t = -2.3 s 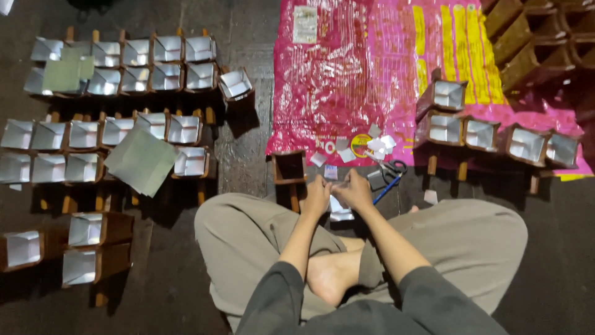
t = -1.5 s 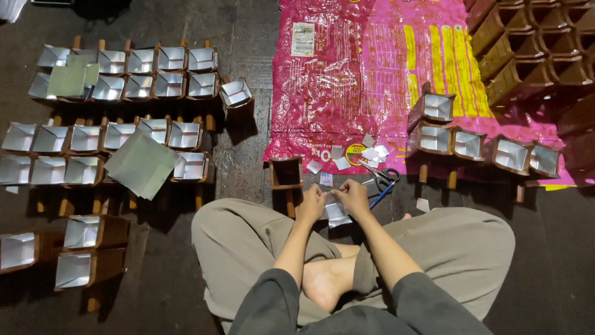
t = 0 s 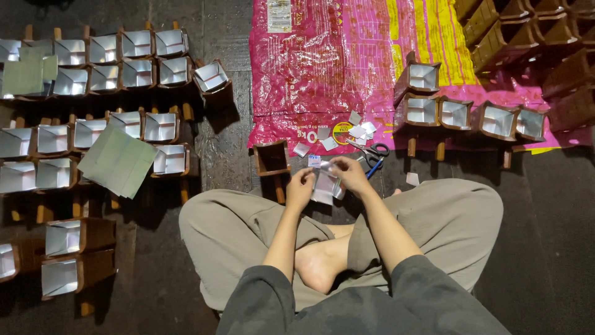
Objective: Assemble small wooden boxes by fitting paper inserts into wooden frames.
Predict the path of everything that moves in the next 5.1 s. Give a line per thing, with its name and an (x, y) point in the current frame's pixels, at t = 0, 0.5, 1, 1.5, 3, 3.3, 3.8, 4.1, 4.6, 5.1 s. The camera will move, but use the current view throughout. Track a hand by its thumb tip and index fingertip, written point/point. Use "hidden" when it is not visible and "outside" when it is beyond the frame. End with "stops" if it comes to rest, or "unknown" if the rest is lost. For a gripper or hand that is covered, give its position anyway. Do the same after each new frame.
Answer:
right hand: (328, 172)/(328, 161) (322, 181)/(328, 173) (328, 178)/(332, 171) (320, 176)/(331, 172) (320, 179)/(333, 170) (322, 175)/(330, 170) (329, 173)/(330, 170) (326, 177)/(330, 168) (329, 175)/(330, 161) (327, 180)/(326, 165)

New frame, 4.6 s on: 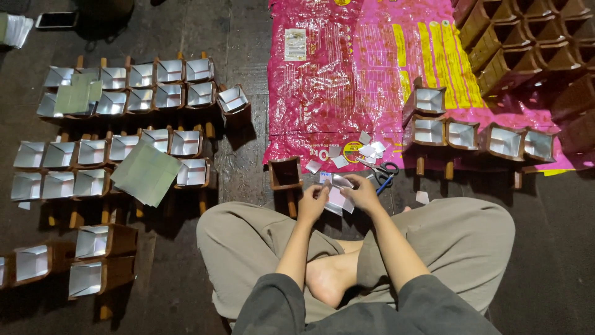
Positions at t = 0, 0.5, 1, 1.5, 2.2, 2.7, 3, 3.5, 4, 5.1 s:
right hand: (341, 190)/(341, 177) (338, 195)/(337, 181) (334, 196)/(338, 185) (340, 191)/(342, 183) (339, 187)/(344, 185) (341, 192)/(343, 185) (338, 194)/(343, 187) (330, 189)/(341, 184) (340, 191)/(340, 183) (354, 182)/(351, 184)

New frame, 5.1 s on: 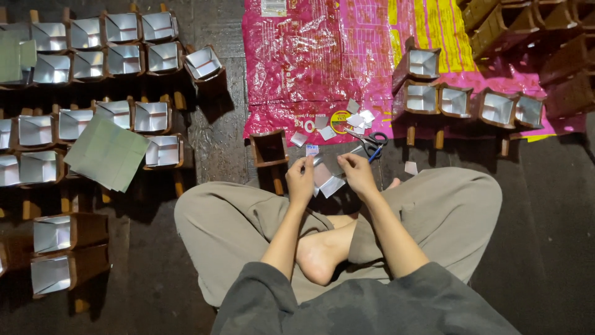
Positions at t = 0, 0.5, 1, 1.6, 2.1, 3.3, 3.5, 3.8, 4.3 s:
folded silver paper insert: (324, 176) (277, 151) (269, 150) (268, 151) (268, 151) (273, 164) (277, 167) (281, 163) (299, 157)
brown wooden box frame: (270, 149) (270, 149) (270, 149) (270, 149) (264, 151) (269, 162) (272, 159) (274, 148) (294, 148)
left hand: (310, 156)/(314, 158) (244, 146)/(246, 143) (247, 148)/(241, 141) (251, 147)/(249, 143) (260, 158)/(251, 143) (262, 176)/(259, 144) (265, 180)/(261, 147) (270, 175)/(265, 144) (282, 159)/(272, 132)
right hand: (340, 156)/(337, 158) (299, 139)/(297, 139) (289, 136)/(291, 138) (279, 144)/(282, 142) (280, 154)/(288, 136) (286, 157)/(285, 138) (294, 157)/(289, 140) (298, 155)/(293, 136) (317, 149)/(314, 134)

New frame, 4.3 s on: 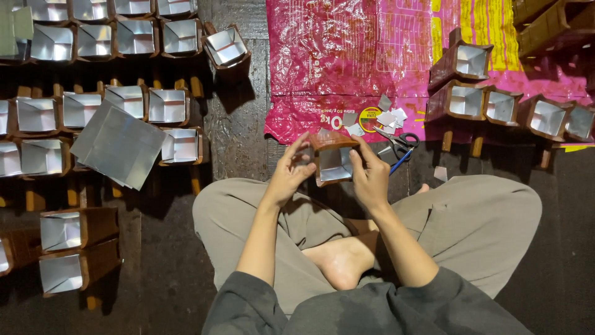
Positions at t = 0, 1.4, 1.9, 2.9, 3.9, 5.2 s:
folded silver paper insert: (335, 164) (333, 232) (334, 225) (330, 165) (323, 162) (313, 163)
brown wooden box frame: (334, 156) (306, 211) (309, 207) (330, 164) (321, 165) (317, 160)
left hand: (317, 166)/(306, 133) (285, 184)/(284, 146) (284, 213)/(277, 153) (329, 197)/(310, 142) (319, 183)/(311, 160) (322, 195)/(309, 164)
right hand: (355, 155)/(353, 139) (315, 262)/(350, 184) (318, 250)/(344, 182) (319, 184)/(342, 140) (318, 181)/(321, 179) (310, 175)/(318, 175)

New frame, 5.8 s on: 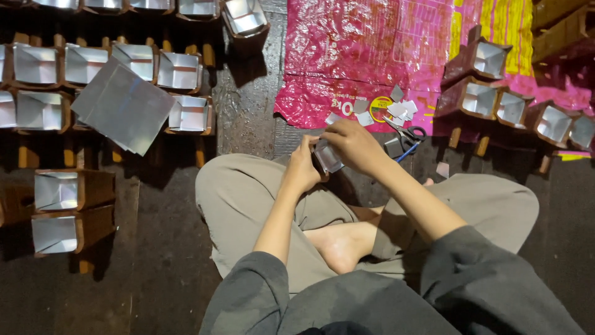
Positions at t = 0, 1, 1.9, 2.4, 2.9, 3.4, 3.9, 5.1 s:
folded silver paper insert: (327, 156) (356, 169) (390, 222) (369, 222) (362, 226) (434, 275) (430, 284) (376, 199)
brown wooden box frame: (323, 158) (332, 155) (341, 155) stops
left hand: (328, 176)/(317, 143) (350, 198)/(321, 144) (392, 221)/(397, 211) (378, 220)/(371, 207) (378, 221)/(376, 208) (433, 278)/(430, 265) (444, 286)/(424, 273) (386, 209)/(374, 193)
right hand: (331, 141)/(325, 137) (371, 141)/(359, 138) (446, 219)/(440, 212) (416, 219)/(416, 220) (407, 231)/(422, 198) (492, 290)/(455, 254) (471, 289)/(480, 285) (421, 199)/(413, 202)

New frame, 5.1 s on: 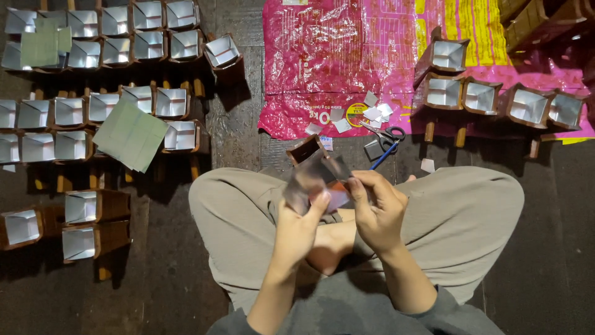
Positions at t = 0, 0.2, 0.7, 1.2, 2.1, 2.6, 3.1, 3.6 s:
folded silver paper insert: (320, 183) (319, 187) (315, 196) (313, 198) (347, 240) (326, 231) (296, 211) (293, 216)
left hand: (331, 191)/(324, 180) (327, 196)/(326, 187) (325, 191)/(330, 184) (328, 189)/(326, 181) (352, 249)/(339, 230) (317, 221)/(324, 222) (296, 199)/(293, 193) (286, 205)/(279, 199)
right hand: (355, 177)/(349, 181) (359, 178)/(345, 180) (354, 186)/(356, 181) (351, 189)/(367, 177) (392, 222)/(408, 226) (364, 214)/(380, 217) (304, 196)/(302, 174) (294, 204)/(296, 192)

